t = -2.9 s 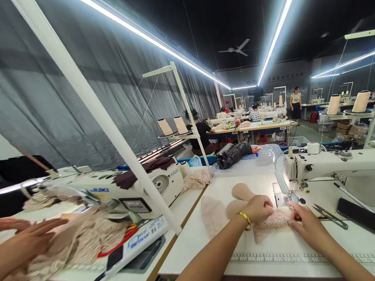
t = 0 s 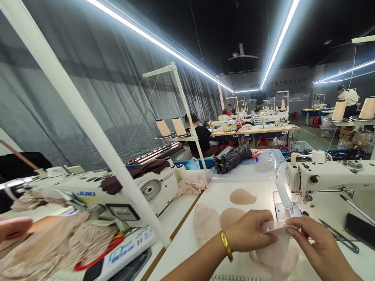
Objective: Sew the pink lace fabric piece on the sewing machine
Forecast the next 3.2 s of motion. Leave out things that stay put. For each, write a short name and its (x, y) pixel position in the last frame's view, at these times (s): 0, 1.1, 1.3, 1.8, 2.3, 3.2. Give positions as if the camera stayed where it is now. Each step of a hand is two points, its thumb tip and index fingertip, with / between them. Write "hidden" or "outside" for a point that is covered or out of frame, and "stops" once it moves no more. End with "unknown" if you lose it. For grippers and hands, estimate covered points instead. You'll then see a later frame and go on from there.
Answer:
pink lace fabric piece: (277, 250) (267, 212) (266, 209) (265, 208) (264, 208) (269, 203)
left hand: (274, 244)/(269, 233) (287, 245)/(285, 243) (285, 236)/(279, 237) (284, 232)/(280, 234) (286, 228)/(283, 233) (287, 227)/(285, 225)
right hand: (289, 232)/(284, 229) (280, 231)/(272, 230) (297, 231)/(284, 236) (302, 232)/(291, 236) (305, 231)/(292, 232) (304, 227)/(292, 228)

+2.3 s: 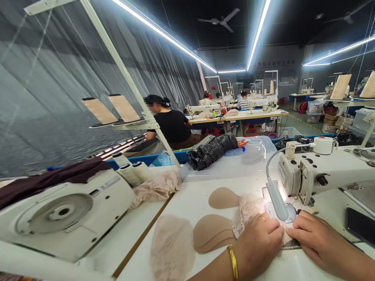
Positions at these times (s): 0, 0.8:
pink lace fabric piece: (253, 212) (259, 204)
left hand: (281, 238)/(277, 244) (282, 233)/(279, 232)
right hand: (302, 237)/(287, 240) (300, 231)/(287, 232)

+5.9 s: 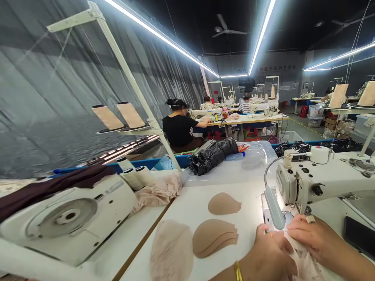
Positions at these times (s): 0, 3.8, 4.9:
pink lace fabric piece: (299, 256) (287, 227) (287, 229)
left hand: outside/(291, 266) outside/(278, 242) (267, 236)/(272, 235)

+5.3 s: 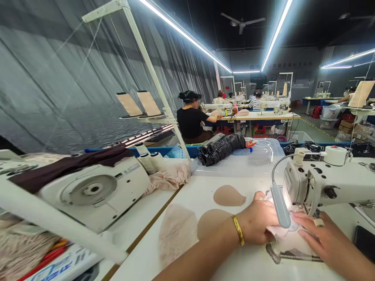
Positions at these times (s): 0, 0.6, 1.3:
right hand: (301, 232)/(292, 221) (306, 223)/(303, 225) (307, 228)/(305, 223)

